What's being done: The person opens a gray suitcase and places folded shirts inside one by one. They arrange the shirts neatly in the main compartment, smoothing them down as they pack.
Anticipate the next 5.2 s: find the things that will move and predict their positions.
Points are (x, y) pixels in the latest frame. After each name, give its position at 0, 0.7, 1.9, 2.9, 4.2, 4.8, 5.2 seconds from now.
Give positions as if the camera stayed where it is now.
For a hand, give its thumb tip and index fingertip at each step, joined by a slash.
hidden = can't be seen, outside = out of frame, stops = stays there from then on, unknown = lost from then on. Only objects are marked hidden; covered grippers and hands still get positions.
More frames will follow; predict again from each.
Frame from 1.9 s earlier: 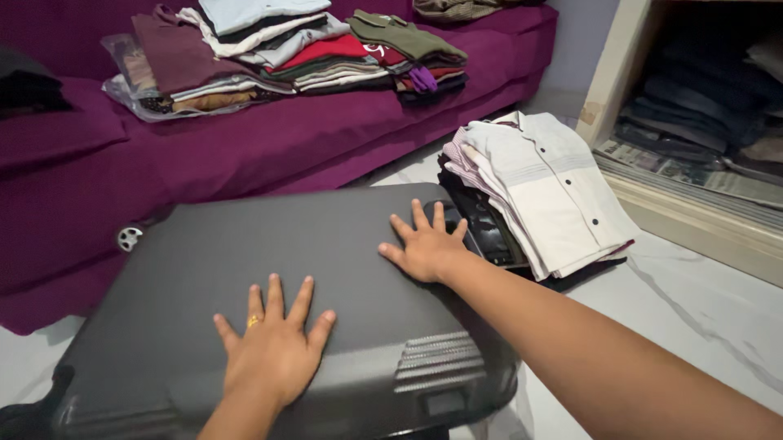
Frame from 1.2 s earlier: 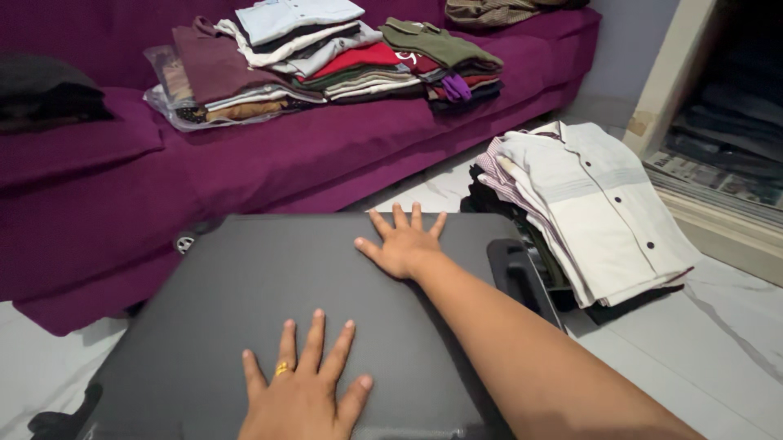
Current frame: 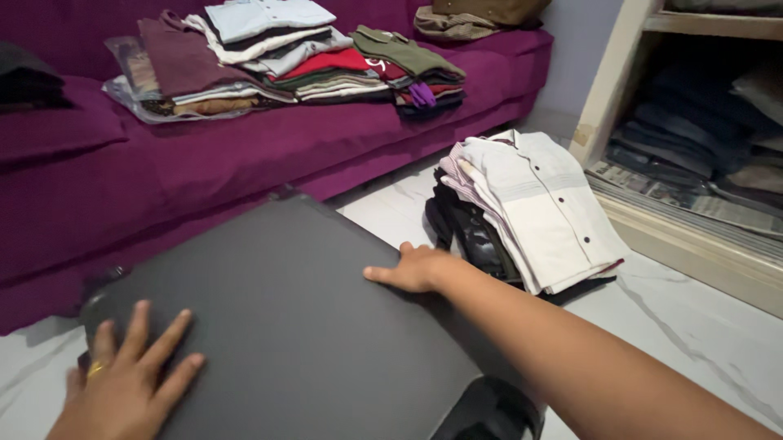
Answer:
gray hard-shell suitcase: (294, 348) (266, 355) (228, 364) (177, 354) (156, 414) (150, 417) (151, 420)
left hand: (192, 369)/(179, 324) (234, 324)/(189, 312) (296, 320)/(283, 276) (223, 308)/(189, 291) outside outside outside
right hand: (367, 275)/(408, 253) (337, 253)/(360, 228) (331, 236)/(352, 209) (308, 249)/(339, 217) outside outside outside

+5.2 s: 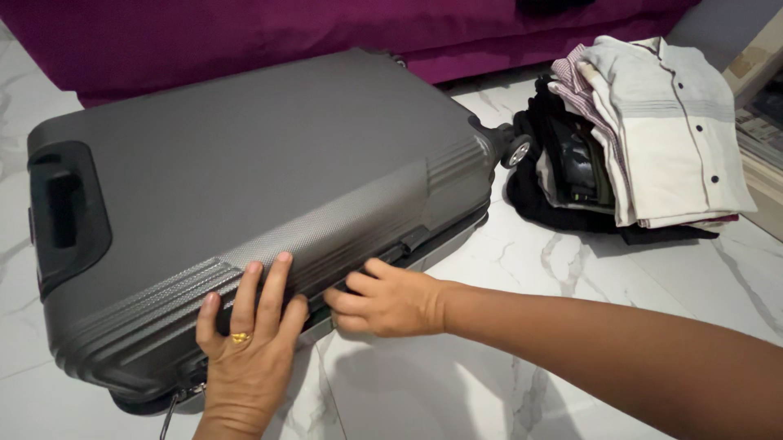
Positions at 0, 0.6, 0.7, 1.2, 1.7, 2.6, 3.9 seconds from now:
gray hard-shell suitcase: (257, 214) (257, 214) (257, 214) (261, 205) (260, 203) (267, 204) (263, 194)
left hand: (292, 318)/(293, 309) (290, 327)/(292, 312) (292, 350)/(296, 325) (280, 303)/(263, 307) (263, 308)/(246, 311) (247, 333)/(232, 343) (167, 379)/(87, 405)
right hand: (356, 321)/(348, 314) (336, 309)/(326, 302) (332, 308)/(319, 301) (320, 304)/(309, 297) (324, 296)/(298, 286) (326, 300)/(297, 292) (205, 403)/(228, 378)

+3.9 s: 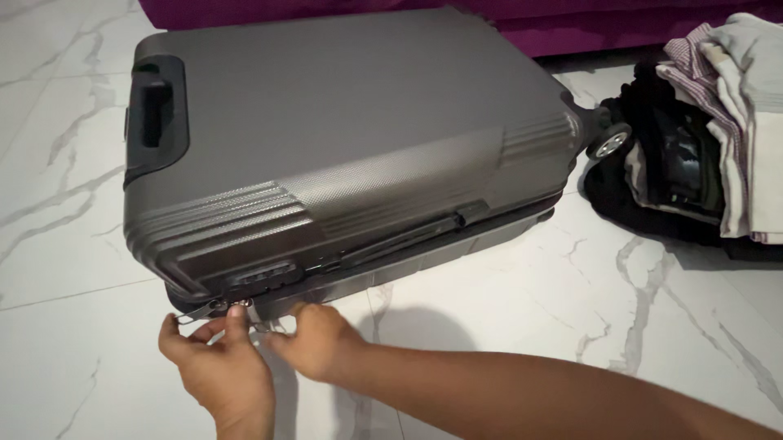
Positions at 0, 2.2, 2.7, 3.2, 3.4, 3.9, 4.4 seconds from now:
gray hard-shell suitcase: (343, 153) (329, 172) (357, 154) (365, 158) (369, 160) (356, 144) (330, 147)
right hand: (267, 341)/(288, 323) (548, 218)/(558, 231) (586, 200)/(602, 206) (432, 308)/(405, 283) (353, 325)/(329, 299) (253, 348)/(228, 309) (239, 321)/(234, 314)

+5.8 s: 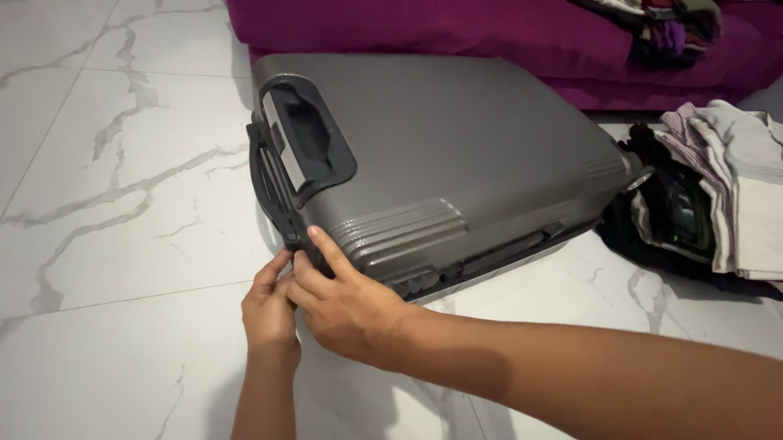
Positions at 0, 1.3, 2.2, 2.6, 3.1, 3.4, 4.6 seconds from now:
gray hard-shell suitcase: (428, 171) (416, 188) (414, 180) (412, 185) (414, 184) (417, 173) (424, 177)
left hand: (293, 277)/(288, 253) (299, 287)/(270, 254) (301, 294)/(278, 257) (301, 293)/(279, 258) (306, 297)/(291, 269) (374, 343)/(345, 324) (346, 323)/(339, 327)
right hand: (328, 322)/(328, 300) (380, 373)/(380, 361) (347, 358)/(349, 343) (357, 374)/(358, 363) (341, 347)/(341, 333) (341, 318)/(332, 304) (330, 293)/(324, 277)

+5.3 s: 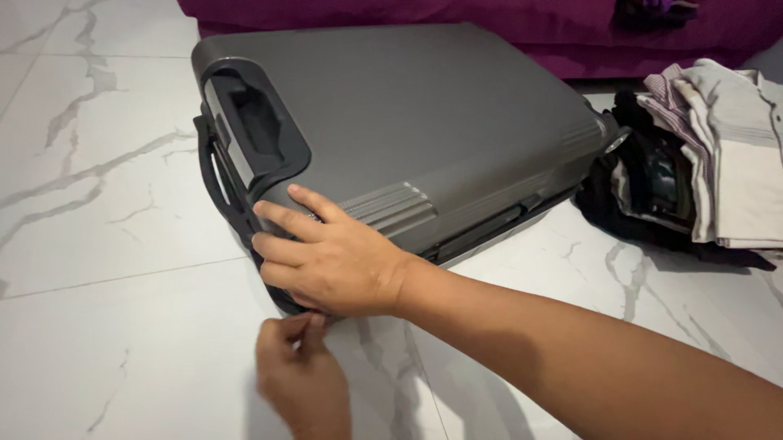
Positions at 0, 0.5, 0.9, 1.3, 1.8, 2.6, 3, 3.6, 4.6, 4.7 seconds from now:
gray hard-shell suitcase: (391, 153) (395, 145) (390, 149) (386, 146) (370, 156) (375, 150) (385, 134) (396, 155) stops
left hand: (319, 318)/(310, 323) (321, 319)/(306, 326) (324, 319)/(314, 323) (332, 321)/(322, 333) (297, 330)/(279, 348) (310, 334)/(304, 337) (293, 311)/(284, 316) (205, 204)/(205, 203) (224, 182)/(229, 181) (218, 172)/(222, 172)
right hand: (287, 284)/(281, 270) (329, 306)/(324, 297) (350, 327)/(347, 301) (360, 331)/(358, 297) (365, 321)/(356, 313) (371, 263)/(369, 286) (383, 240)/(380, 269) (415, 277)/(401, 291) (245, 146)/(232, 114) (243, 150)/(230, 119)

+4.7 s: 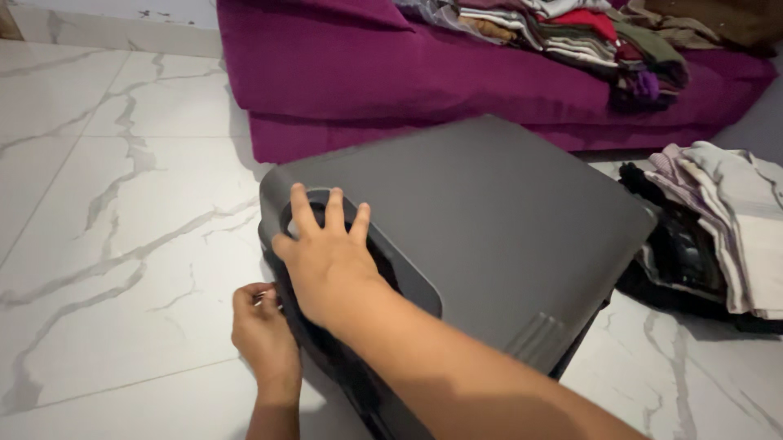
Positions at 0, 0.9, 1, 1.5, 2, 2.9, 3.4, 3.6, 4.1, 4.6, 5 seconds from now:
gray hard-shell suitcase: (455, 266) (455, 276) (454, 277) (451, 259) (477, 241) (498, 256) (505, 264) (512, 265) (521, 268) (514, 266) (484, 258)
left hand: (266, 292)/(270, 291) (252, 248)/(259, 233) (257, 232)/(262, 216) (499, 242)/(448, 223) (601, 269)/(550, 224) (644, 341)/(654, 274) (549, 403)/(545, 394) (554, 391)/(549, 384) (564, 397)/(578, 370) (607, 346)/(613, 320) (616, 338)/(608, 337)
right hand: (309, 282)/(293, 249) (301, 308)/(287, 253) (313, 289)/(303, 232) (530, 237)/(521, 207) (580, 205)/(577, 184) (622, 243)/(599, 236) (641, 269)/(619, 253) (651, 280)/(648, 252) (653, 284)/(644, 259) (654, 281)/(644, 257) (617, 314)/(599, 304)

